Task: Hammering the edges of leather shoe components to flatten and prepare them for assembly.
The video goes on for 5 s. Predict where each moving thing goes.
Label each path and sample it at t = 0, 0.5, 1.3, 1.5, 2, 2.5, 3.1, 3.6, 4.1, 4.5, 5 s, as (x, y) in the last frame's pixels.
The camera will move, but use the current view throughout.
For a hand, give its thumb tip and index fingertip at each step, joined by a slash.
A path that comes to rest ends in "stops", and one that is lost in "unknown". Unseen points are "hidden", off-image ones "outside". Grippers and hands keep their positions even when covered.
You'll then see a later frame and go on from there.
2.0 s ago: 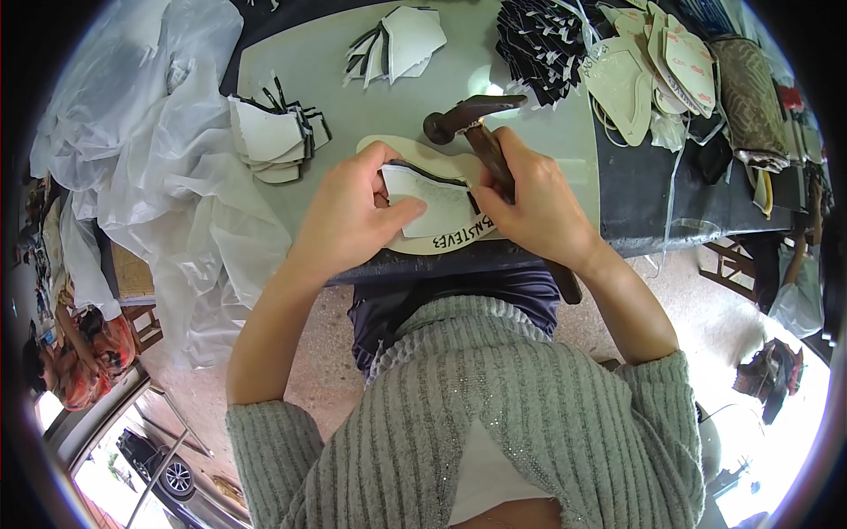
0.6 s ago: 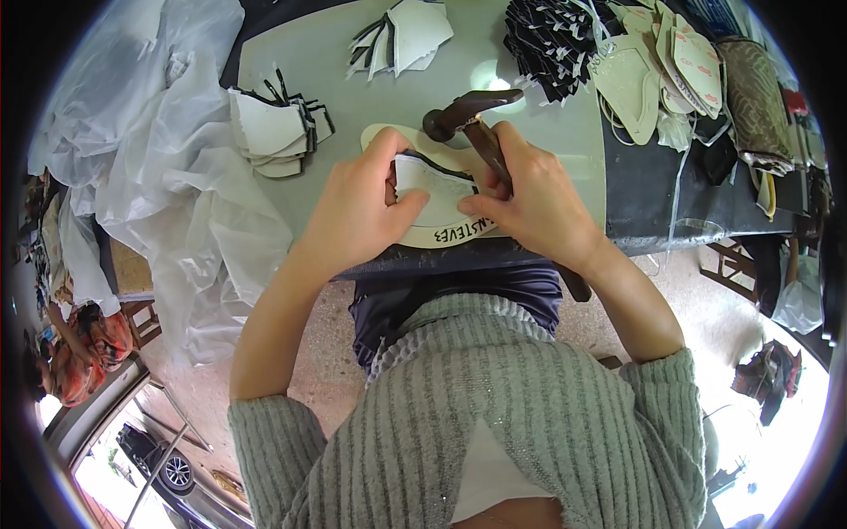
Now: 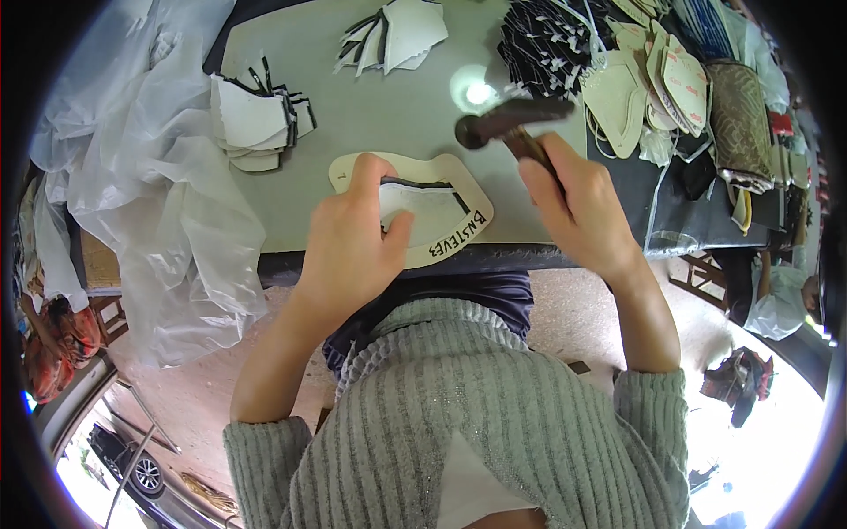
hammer with wooden handle: (532, 153) (515, 206) (537, 187) (516, 191) (508, 202) (539, 201) (504, 210) (491, 212) (508, 195) (512, 194) (485, 207)
cream template marked BNSTEVE3: (421, 209) (428, 211) (431, 209) (430, 210) (427, 211) (434, 212) (425, 213) (428, 215) (444, 205) stops
white leather piece with black edging: (421, 213) (431, 219) (449, 217) (446, 219) (436, 221) (444, 220) (428, 222) (428, 225) (444, 214) (441, 214) (436, 222)
left hand: (405, 211)/(389, 181) (421, 198)/(419, 186) (432, 217)/(447, 197) (431, 216)/(444, 197) (408, 222)/(425, 199) (410, 223)/(432, 203) (403, 214)/(422, 195) (403, 217)/(422, 201) (415, 213)/(424, 189) (400, 224)/(414, 199) (405, 231)/(417, 203)
right hand: (517, 178)/(539, 173) (510, 225)/(536, 221) (515, 206)/(545, 206) (511, 211)/(542, 208) (506, 216)/(536, 215) (501, 216)/(534, 210) (499, 227)/(530, 224) (491, 228)/(521, 221) (499, 214)/(526, 209) (502, 209)/(530, 204) (484, 225)/(513, 218)

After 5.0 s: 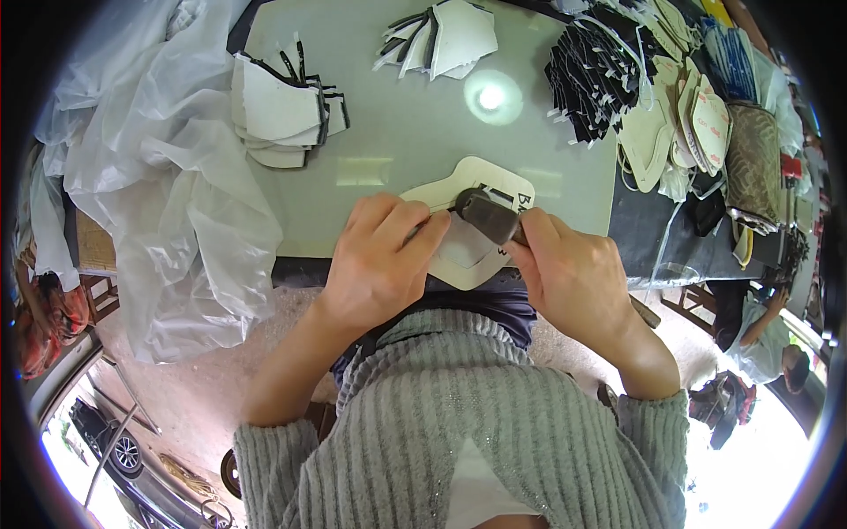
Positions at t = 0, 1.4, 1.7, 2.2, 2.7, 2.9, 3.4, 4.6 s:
hammer with wooden handle: (508, 227) (529, 227) (494, 236) (500, 225) (482, 241) (483, 235) (489, 228) (460, 240)
white leather piece with black edging: (458, 238) (457, 238) (455, 244) (455, 239) (451, 250) (452, 247) (454, 244) (451, 258)
left hand: (424, 244)/(441, 217) (409, 239)/(422, 223) (412, 237)/(422, 222) (411, 244)/(417, 226) (410, 248)/(415, 228) (412, 249)/(418, 230) (412, 247)/(415, 232) (412, 249)/(400, 238)
right hand: (506, 245)/(535, 241) (497, 247)/(530, 239) (492, 248)/(523, 242) (492, 246)/(523, 239) (478, 253)/(513, 246) (484, 249)/(517, 243) (482, 248)/(514, 240) (464, 256)/(495, 237)

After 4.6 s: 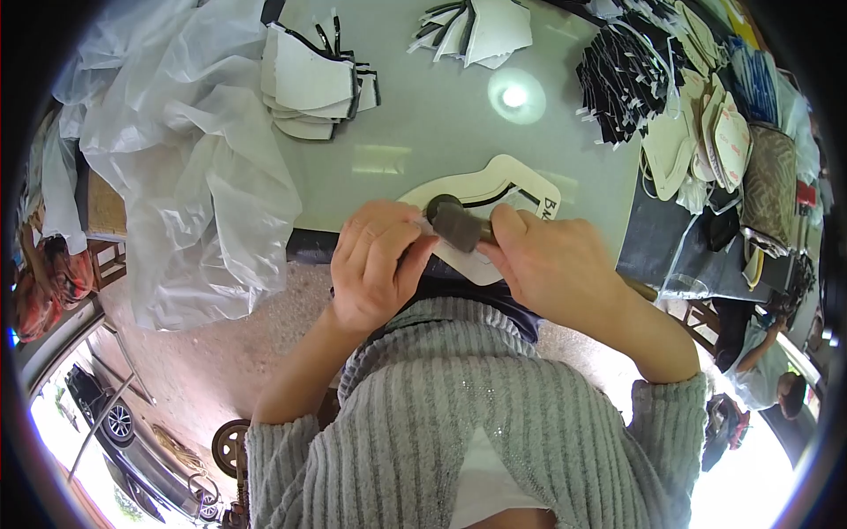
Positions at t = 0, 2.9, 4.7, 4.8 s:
hammer with wooden handle: (479, 231) (536, 173) (558, 172) (558, 171)
cream template marked BNSTEVE3: (482, 221) (486, 187) stops
white leather piece with black edging: (468, 249) outside (488, 29) (488, 29)
white leather piece with black edging: (314, 75) (314, 75) (472, 192) (472, 192)
left hand: (430, 237)/(419, 224) outside (472, 195)/(466, 141) (472, 195)/(468, 141)
right hand: (482, 247)/(514, 231) (527, 166)/(516, 199) (549, 171)/(536, 200) (549, 171)/(536, 200)

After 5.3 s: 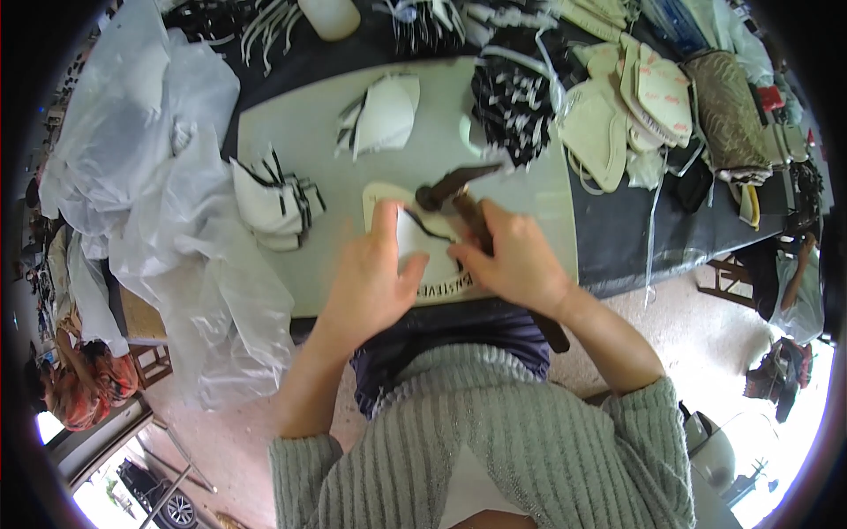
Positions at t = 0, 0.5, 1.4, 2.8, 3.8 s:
hammer with wooden handle: (474, 220) (463, 200) (458, 212) (514, 235) (502, 221)
cream template marked BNSTEVE3: (421, 246) (421, 246) (420, 265) (429, 264) (428, 265)
white leather piece with black edging: (423, 246) (420, 238) (422, 266) (431, 270) (441, 271)
left hand: (417, 252)/(403, 211) (385, 233)/(363, 202) (400, 270)/(379, 235) (424, 259)/(419, 248) (421, 262)/(440, 249)
right hand: (457, 246)/(482, 232) (460, 237)/(477, 218) (458, 247)/(478, 226) (507, 256)/(536, 254) (492, 243)/(526, 237)

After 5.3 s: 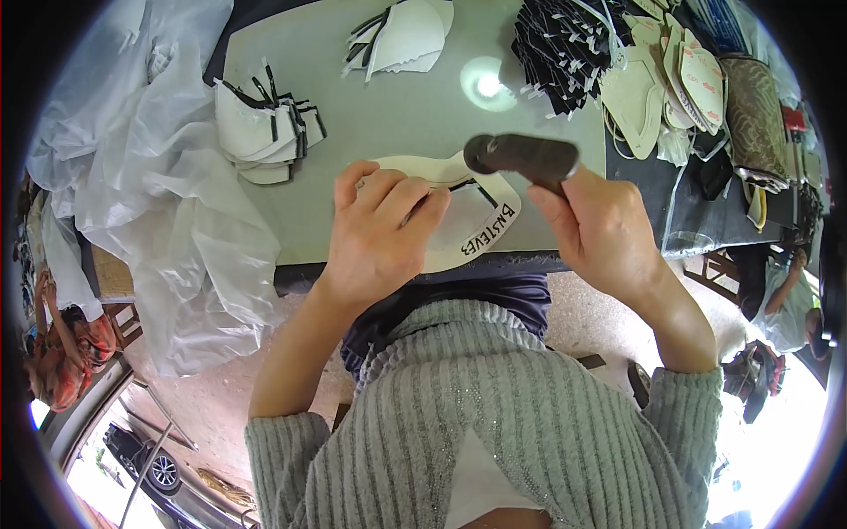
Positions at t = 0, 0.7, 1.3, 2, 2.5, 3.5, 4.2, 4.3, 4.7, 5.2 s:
hammer with wooden handle: (548, 169) (524, 193) (525, 191) (516, 192) (521, 196) (512, 198) (536, 199) (504, 204) (502, 201) (497, 210)
cream template marked BNSTEVE3: (447, 212) (446, 216) (447, 217) (450, 218) (449, 219) (466, 203) stops
left hand: (422, 211)/(440, 197) (454, 198)/(448, 194) (440, 216)/(460, 200) (430, 220)/(448, 205) (428, 223)/(446, 205) (433, 217)/(448, 198) (428, 224)/(439, 202) (427, 224)/(438, 203) (428, 229)/(432, 210) (423, 229)/(424, 206)
right hand: (526, 194)/(562, 192) (522, 212)/(556, 210) (521, 210)/(556, 209) (517, 213)/(552, 209) (510, 222)/(544, 213) (513, 211)/(547, 200) (507, 214)/(543, 204) (499, 224)/(530, 212) (503, 224)/(534, 209) (494, 230)/(529, 220)

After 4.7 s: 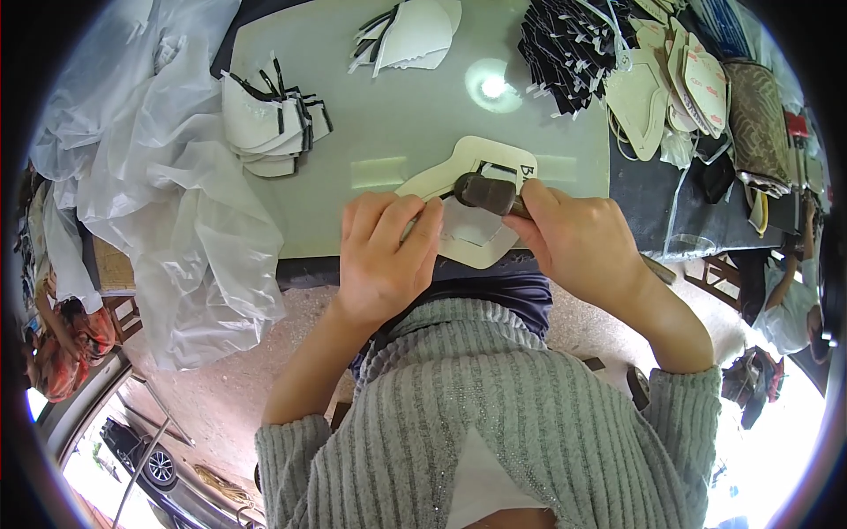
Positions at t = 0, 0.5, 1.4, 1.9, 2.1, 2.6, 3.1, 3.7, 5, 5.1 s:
hammer with wooden handle: (508, 200) (502, 209) (490, 203) (495, 198) (492, 209) (497, 204) (486, 195) (485, 201) (507, 191) (516, 186)
left hand: (433, 226)/(438, 207) (429, 226)/(430, 202) (426, 233)/(427, 214) (426, 238)/(428, 217) (426, 238)/(427, 216) (427, 234)/(432, 213) (430, 236)/(429, 210) (431, 237)/(427, 212) (408, 228)/(418, 205) (402, 223)/(410, 199)
right hand: (508, 223)/(539, 209) (500, 228)/(535, 219) (494, 229)/(531, 222) (495, 223)/(530, 216) (486, 227)/(526, 217) (496, 224)/(533, 220) (488, 217)/(527, 211) (481, 217)/(522, 207) (500, 216)/(531, 207) (498, 211)/(530, 198)

